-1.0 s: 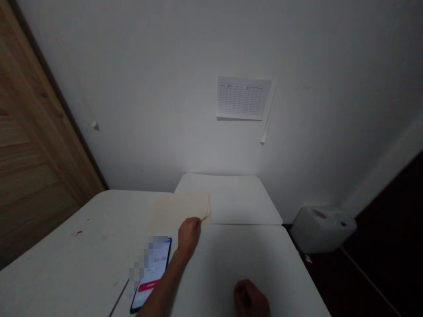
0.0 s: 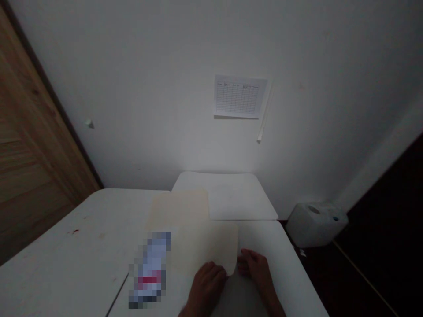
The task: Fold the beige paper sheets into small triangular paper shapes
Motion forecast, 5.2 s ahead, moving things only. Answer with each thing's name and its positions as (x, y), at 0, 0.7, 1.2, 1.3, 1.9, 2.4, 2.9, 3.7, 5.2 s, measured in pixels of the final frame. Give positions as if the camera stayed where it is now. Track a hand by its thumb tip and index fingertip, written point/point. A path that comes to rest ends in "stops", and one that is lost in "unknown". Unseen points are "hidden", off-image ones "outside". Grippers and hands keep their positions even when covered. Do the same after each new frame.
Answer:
beige paper sheet: (206, 247) (222, 258) (228, 263) (228, 263) (228, 263) (225, 269) (227, 270) (226, 271) (230, 250)
left hand: (224, 275)/(226, 278) (196, 270)/(199, 260) (195, 256)/(192, 246) (196, 255)/(192, 245) (195, 255)/(195, 264) (224, 273)/(229, 252) (226, 275)/(228, 251) (200, 262)/(197, 245) (190, 256)/(192, 254)
right hand: (242, 249)/(238, 254) (251, 260)/(249, 259) (259, 264)/(256, 264) (260, 264)/(257, 264) (264, 264)/(262, 265) (261, 264)/(259, 259) (238, 267)/(234, 249) (251, 256)/(253, 237) (268, 249)/(267, 238)

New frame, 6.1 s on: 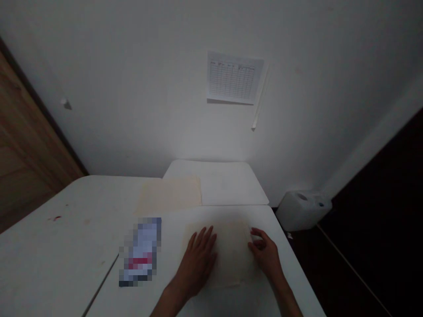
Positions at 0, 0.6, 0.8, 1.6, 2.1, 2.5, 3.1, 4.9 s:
beige paper sheet: (219, 253) (219, 254) (218, 253) (216, 252) (216, 250) (215, 250) (214, 254) (219, 241)
left hand: (213, 254)/(218, 237) (214, 253)/(216, 233) (206, 250)/(208, 230) (206, 247)/(210, 229) (205, 245)/(196, 226) (199, 240)/(195, 224) (192, 232)/(184, 222) (190, 227)/(190, 230)
right hand: (250, 242)/(252, 230) (245, 239)/(251, 226) (246, 238)/(251, 226) (224, 242)/(223, 226) (237, 235)/(242, 225) (239, 235)/(240, 226) (244, 232)/(247, 220) unknown

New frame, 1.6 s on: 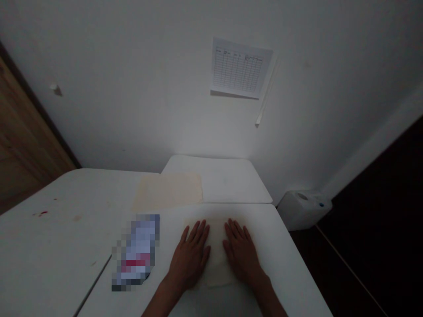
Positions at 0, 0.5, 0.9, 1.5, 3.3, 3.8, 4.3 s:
beige paper sheet: (219, 252) (218, 250) (217, 250) (217, 254) (222, 240) (220, 246) (217, 245)
left hand: (208, 247)/(212, 227) (207, 244)/(198, 224) (201, 239)/(196, 221) (193, 231)/(184, 219) (191, 225)/(191, 229) (199, 228)/(200, 230) (206, 233)/(202, 230)
right hand: (227, 241)/(226, 224) (241, 234)/(245, 223) (243, 234)/(244, 224) (249, 231)/(251, 218) unknown

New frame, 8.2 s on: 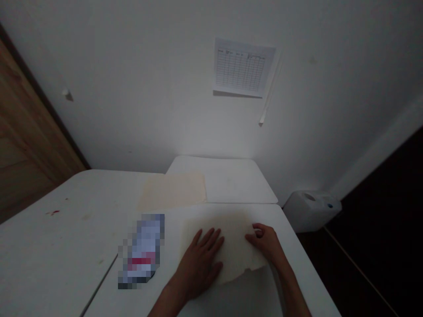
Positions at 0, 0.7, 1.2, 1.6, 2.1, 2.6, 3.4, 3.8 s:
beige paper sheet: (223, 247) (225, 243) (225, 245) (222, 244) (219, 242) (222, 248) (227, 256) (230, 263)
left hand: (220, 264)/(227, 240) (196, 231)/(187, 220) (197, 232)/(193, 240) (199, 231)/(196, 242) (201, 228)/(198, 235) (206, 231)/(200, 242) (217, 243)/(215, 249) (218, 244)/(217, 250)
right hand: (247, 236)/(247, 229) (254, 229)/(254, 227) (253, 230)/(256, 227) (254, 221)/(246, 221) (240, 228)/(241, 215) (233, 235)/(232, 222) (234, 230)/(234, 221) (232, 237)/(233, 225)

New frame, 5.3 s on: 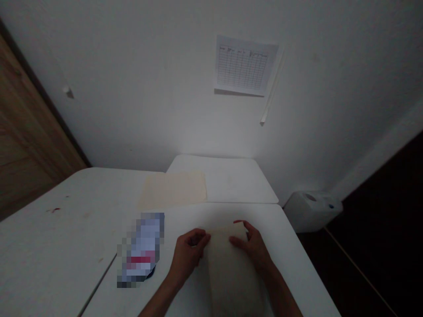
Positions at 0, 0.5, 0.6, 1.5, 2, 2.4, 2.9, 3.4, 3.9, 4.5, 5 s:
beige paper sheet: (233, 269) (232, 270) (232, 270) (232, 270) (230, 271) (226, 270) (224, 271) (219, 269) (217, 266) stops
left hand: (212, 234)/(209, 239) (210, 234)/(208, 238) (210, 234)/(207, 236) (210, 234)/(208, 238) (210, 235)/(208, 240) (207, 233)/(204, 239) (207, 233)/(205, 238) (201, 231)/(202, 232) stops
right hand: (231, 239)/(235, 225) (231, 239)/(234, 226) (231, 239)/(234, 226) (231, 240)/(234, 226) (238, 230)/(235, 233) (240, 228)/(238, 232) (238, 229)/(238, 233) (235, 230)/(234, 232) (235, 228)/(233, 222) (236, 234)/(231, 231) (237, 250)/(233, 229)

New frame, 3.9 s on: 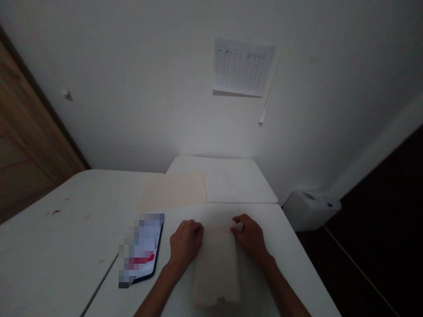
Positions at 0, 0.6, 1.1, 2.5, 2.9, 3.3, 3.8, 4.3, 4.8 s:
left hand: (200, 229)/(201, 232) (200, 229)/(201, 232) (200, 228)/(201, 230) (204, 258)/(211, 252) (204, 257)/(211, 250) (204, 257)/(212, 250) (204, 257)/(211, 249) (204, 259)/(211, 251) outside/(235, 288)
right hand: (234, 228)/(232, 221) (235, 234)/(230, 231) (237, 250)/(232, 228) (238, 261)/(235, 249) (238, 258)/(235, 254) (242, 274)/(235, 250) (244, 292)/(235, 249) (248, 303)/(234, 249) (239, 291)/(234, 249)

